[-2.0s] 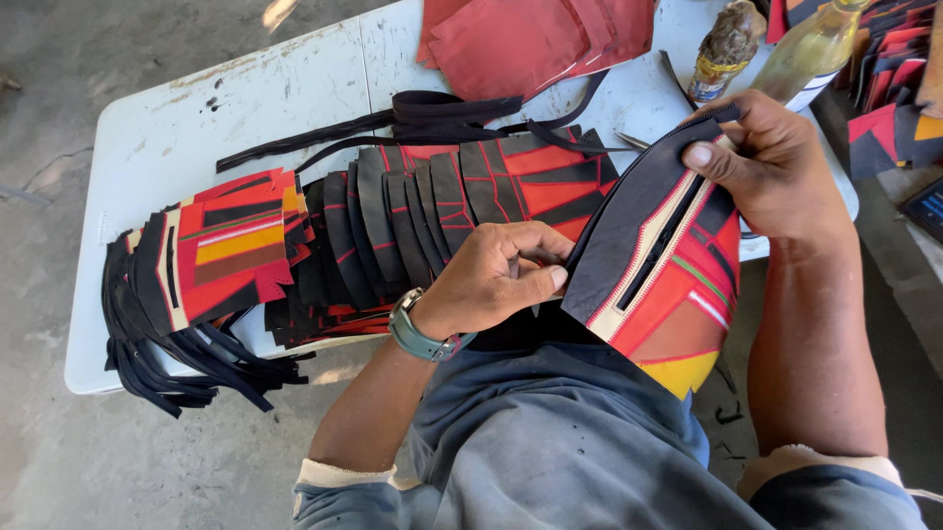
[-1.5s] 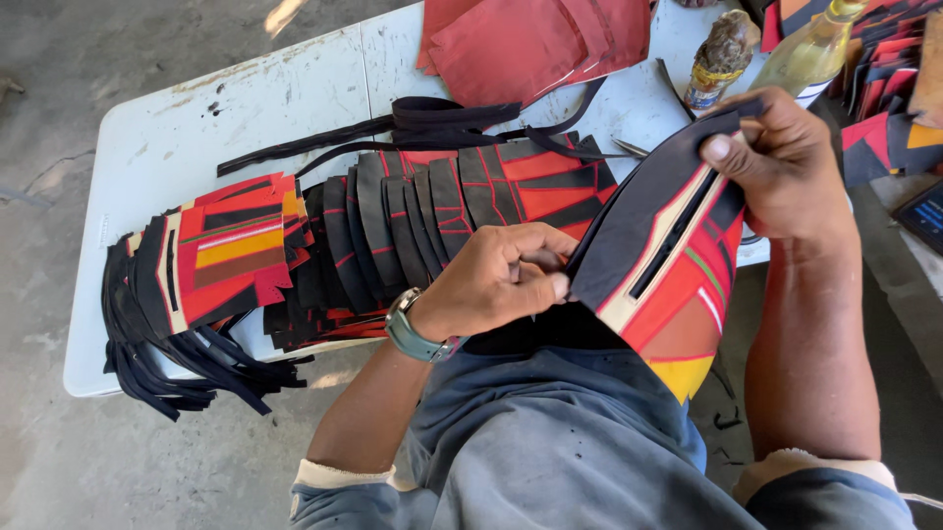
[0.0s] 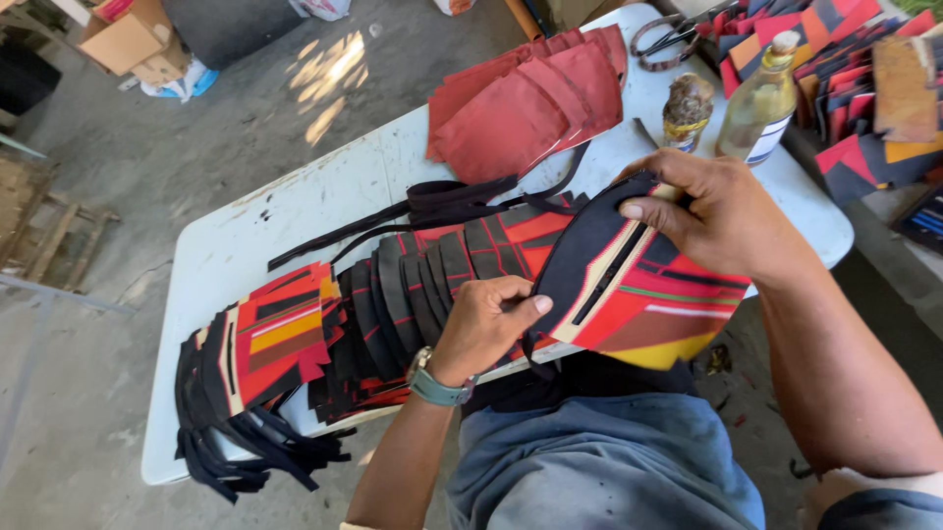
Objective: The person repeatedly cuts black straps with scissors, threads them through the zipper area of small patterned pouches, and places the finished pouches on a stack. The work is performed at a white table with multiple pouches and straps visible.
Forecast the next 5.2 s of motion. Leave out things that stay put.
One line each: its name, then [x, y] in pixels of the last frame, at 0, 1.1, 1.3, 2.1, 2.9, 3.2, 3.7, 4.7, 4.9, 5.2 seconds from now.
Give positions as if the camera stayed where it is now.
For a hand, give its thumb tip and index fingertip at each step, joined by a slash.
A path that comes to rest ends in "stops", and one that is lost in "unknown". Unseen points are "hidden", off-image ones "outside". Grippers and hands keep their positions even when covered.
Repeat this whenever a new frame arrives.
patchwork pouch panel with cream zipper trim: [641, 283] [587, 334] [591, 319] [598, 219] [584, 270] [579, 266] [568, 260] [571, 269] stops
large scissors with black handles: [619, 204] [619, 204] [619, 204] [619, 204] [673, 229] [680, 222] [627, 211] [580, 229] stops
black zipper strap: [567, 236] [576, 262] [575, 235] [514, 231] [508, 291] [502, 286] [498, 281] [501, 286] stops
black zipper strap: [644, 132] [644, 132] [644, 132] [644, 132] [675, 170] [575, 181] [550, 275] [536, 231] stops
left hand: [549, 301]/[539, 307] [578, 269]/[565, 260] [575, 260]/[560, 264] [480, 194]/[482, 186] [507, 234]/[493, 231] [498, 219]/[488, 212] [490, 205]/[490, 198] [490, 199]/[492, 199] [490, 201]/[492, 200] [496, 205]/[496, 204]
right hand: [622, 211]/[620, 186] [585, 260]/[585, 254] [600, 235]/[605, 229] [616, 291]/[598, 283] [684, 277]/[695, 230] [682, 251]/[683, 216] [656, 223]/[640, 191] [615, 245]/[595, 221] [615, 245]/[593, 221] [626, 246]/[599, 223]

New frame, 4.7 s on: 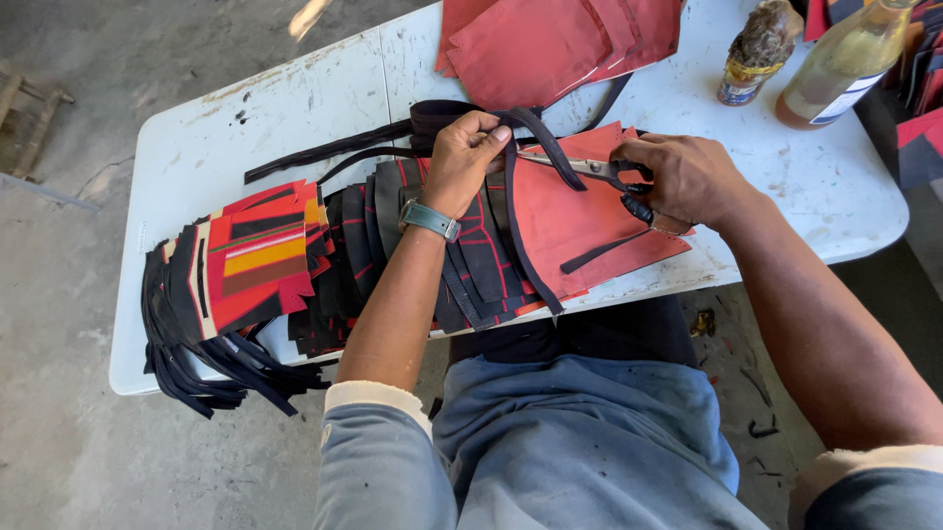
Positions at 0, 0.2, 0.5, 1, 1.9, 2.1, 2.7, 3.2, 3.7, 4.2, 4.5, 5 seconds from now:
patchwork pouch panel with cream zipper trim: [592, 218] [591, 218] [596, 221] [600, 219] [598, 215] [610, 219] [570, 166] [403, 129] [284, 257] [268, 259] stops
large scissors with black handles: [611, 174] [610, 174] [617, 176] [621, 176] [680, 168] [705, 163] [712, 152] stops
black zipper strap: [514, 228] [513, 229] [519, 231] [522, 231] [516, 233] [523, 235] [467, 200] [325, 245] [204, 284] [193, 276] stops
black zipper strap: [567, 169] [566, 170] [573, 170] [572, 169] [571, 154] [707, 237] [707, 237] [707, 237] [707, 237] [707, 237] [723, 244] [734, 195]
left hand: [508, 125]/[509, 126] [508, 127]/[509, 127] [515, 133]/[514, 132] [513, 130]/[513, 132] [512, 122]/[512, 124] [524, 166]/[516, 138] [466, 111]/[442, 79] [300, 146]/[328, 84] [315, 313]/[284, 261] [465, 268]/[453, 241] [722, 316]/[725, 313] [721, 198]/[716, 196]
right hand: [639, 196]/[622, 165] [638, 196]/[619, 166] [650, 198]/[624, 168] [648, 197]/[622, 168] [705, 196]/[690, 158] [723, 199]/[714, 150] [625, 145]/[638, 87] [546, 161]/[526, 128] [720, 239]/[754, 196] [753, 249]/[755, 218] [769, 219]/[777, 186] [731, 188]/[730, 164]

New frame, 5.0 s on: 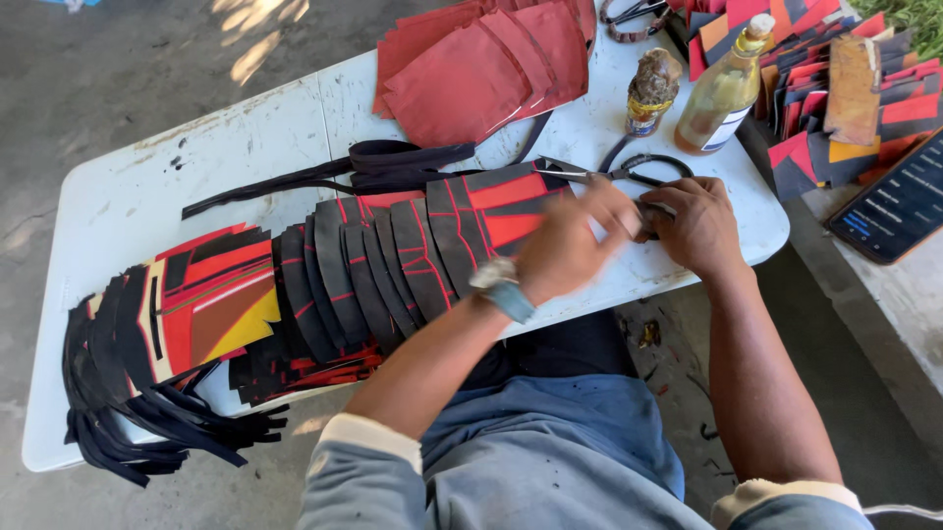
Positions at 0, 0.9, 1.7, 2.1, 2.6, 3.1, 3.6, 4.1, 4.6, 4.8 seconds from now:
patchwork pouch panel with white zipper trim: [457, 85] [457, 85] [451, 92] [515, 202] [591, 330] [583, 346] [580, 341] [579, 351] [587, 369] [586, 371]
black zipper strap: [637, 218] [483, 254] [448, 236] [485, 308] [486, 251] [508, 250] [522, 253] [525, 239] [524, 247] [522, 249]
left hand: [627, 221]/[623, 220] [472, 204]/[484, 221] [420, 125]/[420, 154] [509, 238]/[481, 241] [483, 222]/[472, 188] [498, 263]/[515, 234] [510, 264]/[507, 253] [502, 257]/[508, 244] [498, 272]/[521, 253] [498, 271]/[514, 258]
right hand: [643, 211]/[640, 190] [470, 230]/[474, 272] [497, 128]/[507, 130] [550, 252]/[593, 118] [574, 241]/[571, 231] [539, 258]/[542, 256] [525, 268]/[531, 259] [540, 264]/[535, 250] [563, 241]/[558, 235] [562, 247]/[557, 238]

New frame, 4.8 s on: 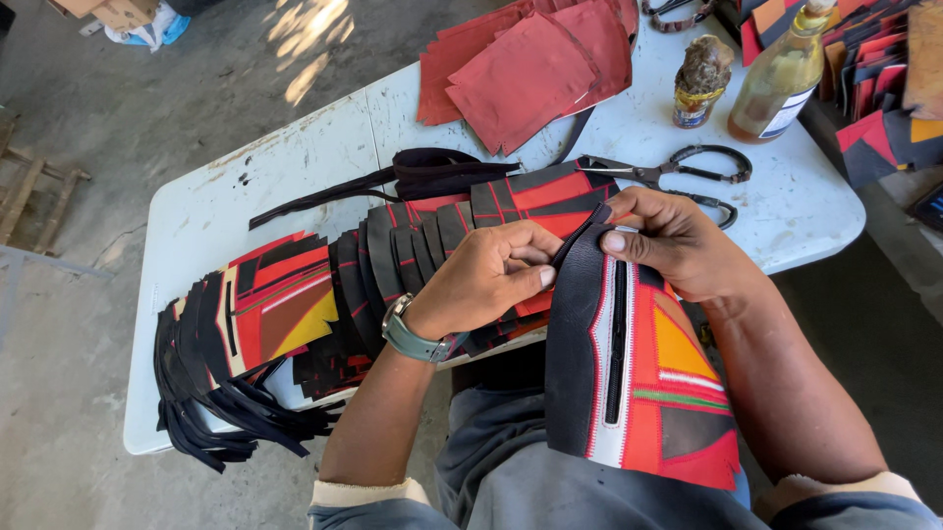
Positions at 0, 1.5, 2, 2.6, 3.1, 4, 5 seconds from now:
patchwork pouch panel with white zipper trim: [641, 368] [643, 341] [644, 323] [640, 276] [665, 297] [636, 242] [696, 155]
black zipper strap: [572, 244] [586, 240] [588, 242] [601, 228] [611, 221] [546, 212] [545, 156]
left hand: [546, 268]/[562, 255] [553, 292]/[568, 274] [548, 299]/[561, 290] [567, 289]/[579, 285] [555, 319]/[575, 295] [540, 231]/[545, 242] [560, 259]/[554, 218]
right hand: [612, 242]/[606, 234] [641, 218]/[638, 208] [654, 203]/[650, 189] [664, 193]/[665, 175] [690, 177]/[694, 162] [584, 383]/[538, 345] [614, 227]/[610, 228]

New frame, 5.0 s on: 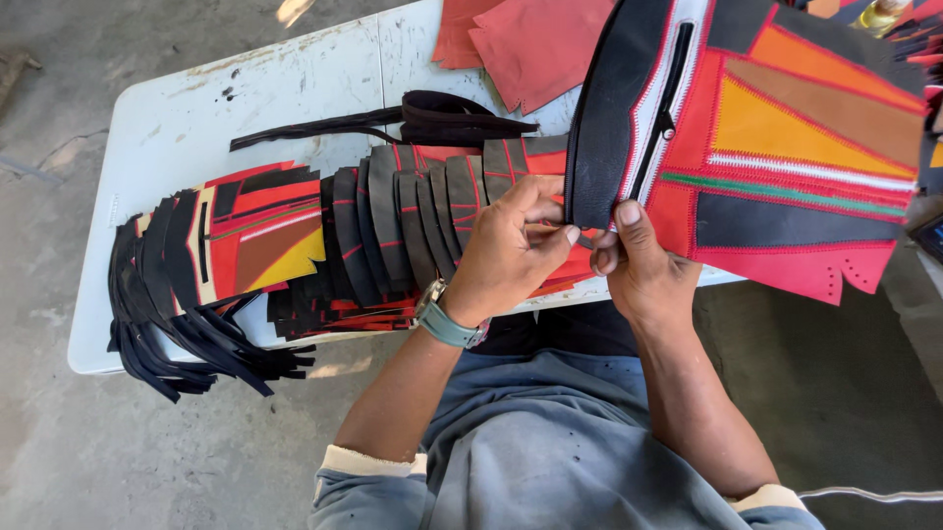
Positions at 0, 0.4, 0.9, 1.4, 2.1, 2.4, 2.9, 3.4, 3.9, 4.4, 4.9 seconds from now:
patchwork pouch panel with white zipper trim: [744, 140] [735, 141] [742, 172] [636, 190] [620, 208] [588, 244] [613, 275] [603, 253] [613, 181] [572, 226] [549, 236]
large scissors with black handles: [697, 143] [697, 143] [697, 143] [697, 143] [697, 143] [697, 143] [697, 143] [697, 143] [697, 143] [697, 143] [673, 163]
black zipper strap: [576, 118] [578, 106] [561, 101] [490, 138] [539, 127] [584, 194] [599, 192] [587, 188] [592, 142] [486, 237] [464, 245]
left hand: [573, 230]/[574, 186] [580, 240]/[571, 179] [558, 223]/[561, 199] [527, 240]/[531, 224] [539, 149]/[527, 146] [579, 209]/[566, 191] [603, 211]/[587, 199] [571, 228]/[553, 228] [533, 236]/[504, 230] [473, 171]/[477, 160] [473, 166]/[481, 146]
right hand: [631, 206]/[626, 206] [631, 200]/[626, 204] [585, 218]/[566, 221] [555, 278]/[549, 275] [549, 407]/[530, 373] [603, 209]/[618, 170] [614, 195]/[623, 179] [628, 144]/[633, 151] [704, 69]/[706, 75] [533, 342]/[526, 313] [685, 217]/[683, 145]

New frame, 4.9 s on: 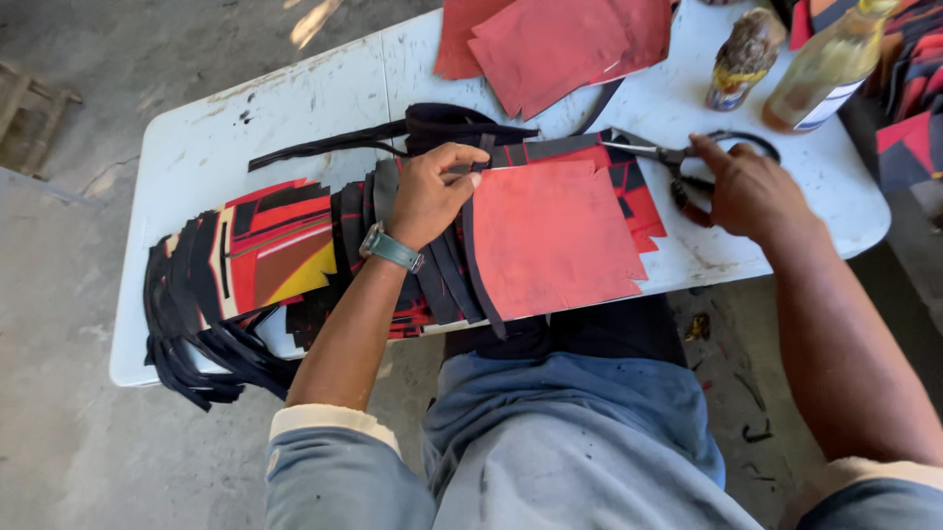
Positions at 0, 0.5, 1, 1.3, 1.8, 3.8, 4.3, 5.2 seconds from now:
patchwork pouch panel with white zipper trim: [556, 238] [554, 245] [561, 238] [564, 243] [566, 245] [49, 214] [282, 253] [263, 273]
large scissors with black handles: [678, 159] [683, 166] [601, 193] [594, 191] [597, 189] [680, 178] stops
black zipper strap: [471, 250] [470, 254] [477, 249] [481, 252] [483, 254] hidden [197, 246] [193, 292]
long black zipper tape: [460, 124] [460, 124] [460, 124] [460, 124] [460, 124] [460, 124] [461, 131] [519, 101]
left hand: [477, 173]/[484, 153] [469, 191]/[481, 169] [485, 182]/[494, 151] [490, 181]/[498, 151] [490, 183]/[504, 153] [63, 295]/[23, 233] [281, 247]/[248, 216] [421, 151]/[442, 141]
right hand: [696, 212]/[690, 140] [713, 212]/[695, 143] [633, 219]/[615, 180] [627, 217]/[605, 176] [631, 219]/[609, 174] [633, 142]/[644, 89] [525, 134]/[529, 114] [629, 84]/[640, 80]

